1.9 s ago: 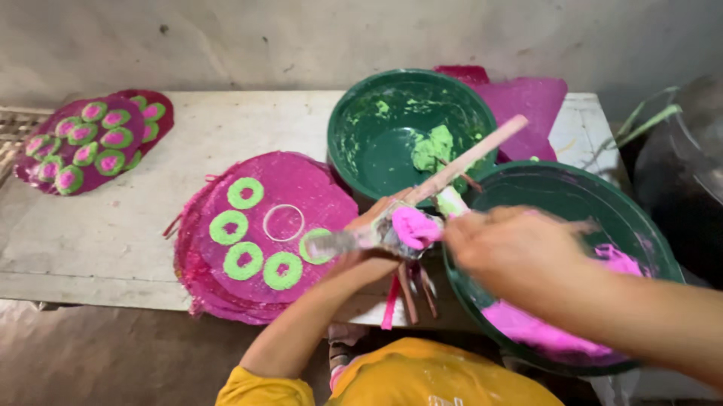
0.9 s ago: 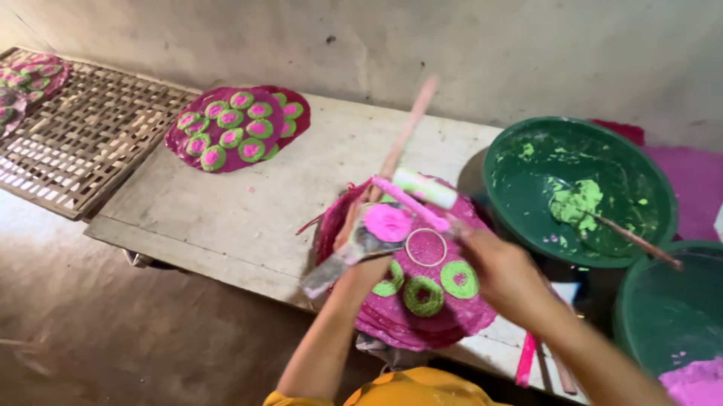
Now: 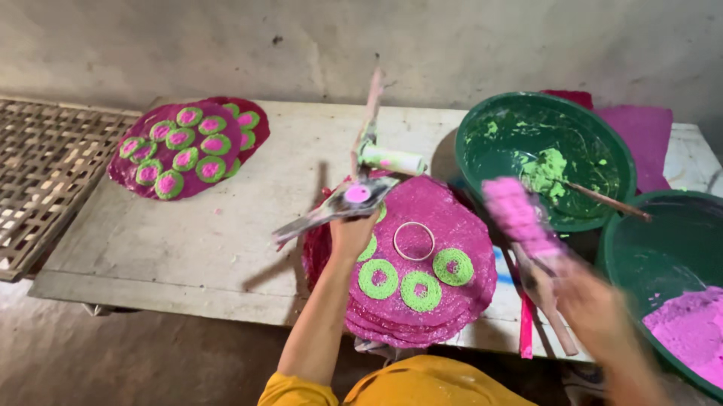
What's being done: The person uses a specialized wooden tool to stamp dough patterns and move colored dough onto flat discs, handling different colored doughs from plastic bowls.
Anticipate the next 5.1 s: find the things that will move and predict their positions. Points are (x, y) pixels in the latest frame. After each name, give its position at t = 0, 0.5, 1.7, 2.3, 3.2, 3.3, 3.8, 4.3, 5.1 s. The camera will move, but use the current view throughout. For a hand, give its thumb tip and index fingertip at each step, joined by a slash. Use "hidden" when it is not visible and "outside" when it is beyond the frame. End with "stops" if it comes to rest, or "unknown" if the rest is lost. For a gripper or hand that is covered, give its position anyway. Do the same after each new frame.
wooden dough press with brass nozzle: (359, 186) (506, 276) (499, 206) (438, 264) (414, 228) (409, 225) (426, 242) (534, 221) (508, 232)
wooden spatula coated in pink dough: (540, 242) (695, 355) stops
thin white shaping ring: (413, 241) (413, 241) (415, 252) (391, 246) (391, 246) (391, 246) (391, 246) (403, 247) (402, 213)
left hand: (382, 205)/(372, 191) (473, 328)/(495, 315) (398, 279)/(405, 264) (333, 209)/(376, 188) (336, 198)/(351, 202) (332, 189)/(348, 195) (353, 199)/(370, 197) (402, 283)/(406, 221) (401, 234)/(400, 214)
right hand: (523, 287)/(528, 258) (596, 267)/(579, 212) (525, 256)/(497, 244) (495, 269)/(480, 294) (446, 231)/(479, 261) (442, 229)/(466, 252) (474, 245)/(500, 277) (584, 243)/(525, 271) (548, 240)/(508, 268)

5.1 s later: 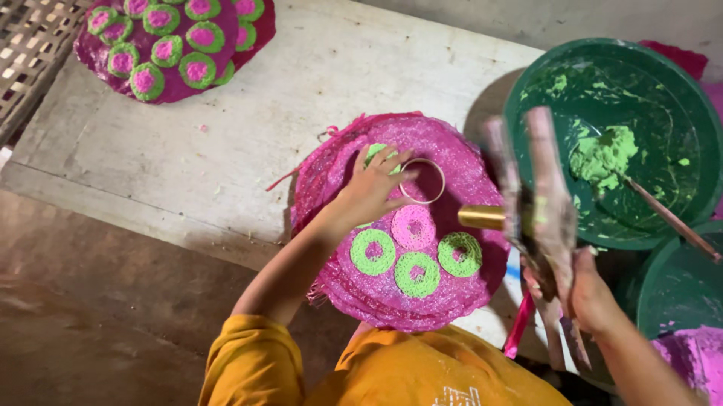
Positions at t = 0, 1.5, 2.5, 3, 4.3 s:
wooden dough press with brass nozzle: (540, 220) (442, 163) (626, 218) (477, 342) (614, 276)
wooden spatula coated in pink dough: (692, 378) (692, 378) (692, 378) hidden outside
thin white shaping ring: (421, 180) (422, 181) (473, 201) (481, 201) (481, 201)
left hand: (415, 203)/(418, 177) (360, 113)/(376, 128) (478, 229)/(475, 158) (472, 367)/(483, 353) (611, 324)/(605, 316)
right hand: (586, 242)/(527, 259) (476, 164)/(489, 188) (660, 279)/(589, 269) outside/(579, 350) outside

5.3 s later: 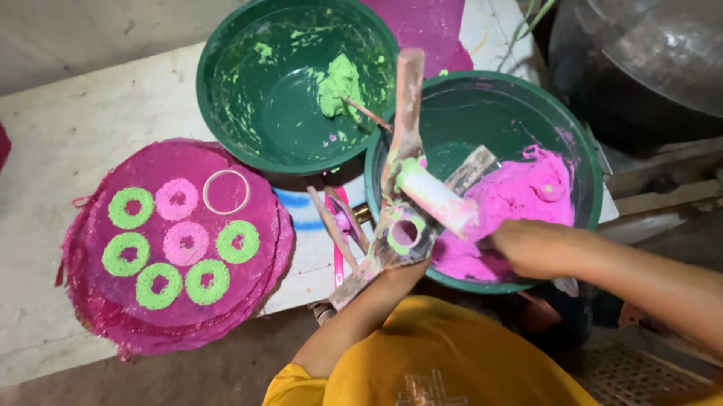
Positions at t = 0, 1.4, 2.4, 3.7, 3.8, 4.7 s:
wooden dough press with brass nozzle: (404, 209) (195, 231) (60, 267) outside outside (212, 203)
wooden spatula coated in pink dough: (497, 246) (214, 235) (78, 262) (84, 269) (117, 265) (350, 263)
left hand: (435, 217)/(416, 192) (219, 235)/(204, 198) (80, 263)/(57, 227) (25, 248)/outside (34, 255)/outside (212, 264)/(228, 240)
right hand: (498, 261)/(489, 258) (244, 255)/(231, 239) (109, 278)/(104, 269) (124, 281)/(101, 258) (147, 272)/(134, 251) (273, 225)/(333, 129)

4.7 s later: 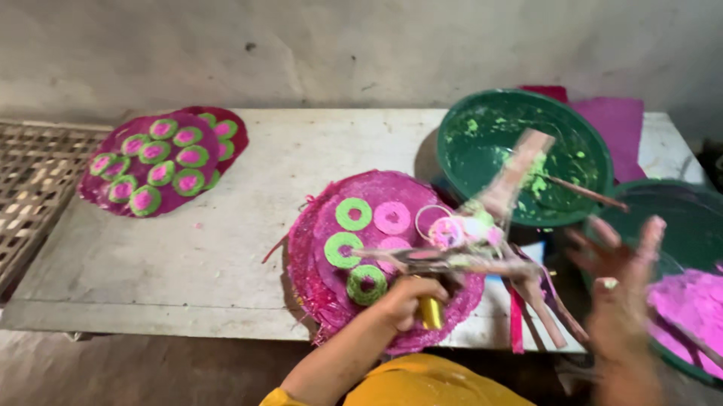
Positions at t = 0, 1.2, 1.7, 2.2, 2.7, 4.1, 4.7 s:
wooden dough press with brass nozzle: (458, 242) (414, 247) (492, 202) (504, 230) (502, 241) (403, 254) (416, 271)
thin white shaping ring: (434, 222) (434, 222) (434, 222) (434, 222) (392, 287) (384, 287) (384, 287)
stack of round pink mesh discs: (384, 262) (384, 262) (384, 263) (374, 249) (359, 250) stops
left hand: (443, 294)/(457, 277) (354, 304)/(311, 266) (345, 328)/(324, 311) (284, 233)/(280, 222) (377, 291)/(374, 278) (310, 226)/(329, 222) (327, 236)/(353, 230)
right hand: (603, 278)/(658, 217) (467, 302)/(436, 274) (504, 270)/(471, 227) (509, 298)/(487, 257) (505, 305)/(486, 268) (443, 258)/(468, 279) (457, 271)/(486, 296)

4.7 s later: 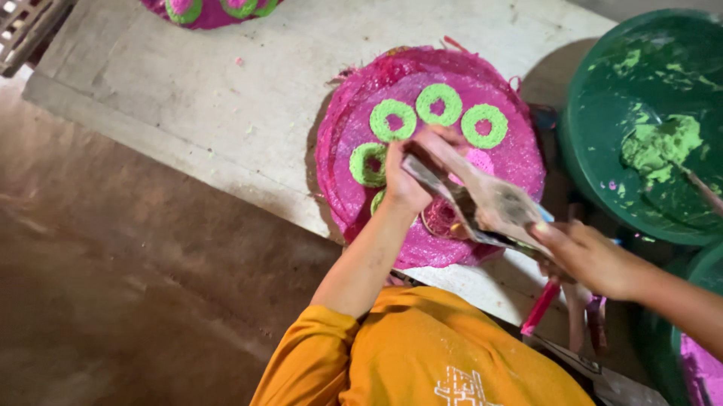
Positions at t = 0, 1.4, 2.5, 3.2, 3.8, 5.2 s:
wooden dough press with brass nozzle: (491, 212) (692, 281) (681, 259) (676, 271) (642, 254) (484, 213)
thin white shaping ring: (444, 215) (444, 215) (444, 215) (444, 215) (457, 244) (424, 242)
stack of round pink mesh discs: (429, 156) (429, 156) (429, 165) (434, 171) stops
left hand: (405, 133)/(439, 137) (400, 186)/(374, 156) (421, 80)/(429, 73) (423, 75)/(433, 61) (447, 224)/(428, 211) (347, 140)/(388, 150)
right hand: (537, 228)/(552, 265) outside/(633, 293) (709, 327)/(629, 268) (689, 337)/(639, 283) (672, 318)/(597, 265) (535, 205)/(530, 248)

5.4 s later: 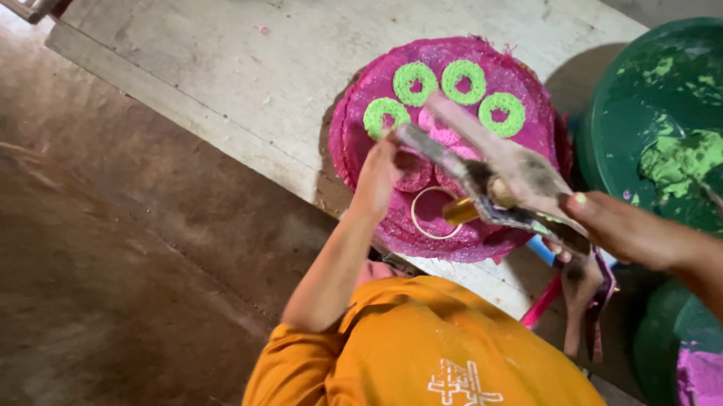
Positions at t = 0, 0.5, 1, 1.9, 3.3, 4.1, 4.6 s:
wooden dough press with brass nozzle: (514, 186) (626, 222) (526, 302) (422, 99) (461, 51) (479, 66) (537, 95)
thin white shaping ring: (437, 213) (395, 187) (317, 133) (298, 121) stops
left hand: (408, 144)/(418, 156) (367, 217)/(370, 211) (310, 154)/(315, 144) (335, 13)/(367, 31) outside outside (473, 4)/(487, 26)
right hand: (571, 191)/(554, 219) (671, 281)/(594, 239) (511, 339)/(542, 331) (458, 124)/(460, 160) (507, 81)/(500, 118) (510, 87)/(510, 115) (561, 112)/(562, 132)

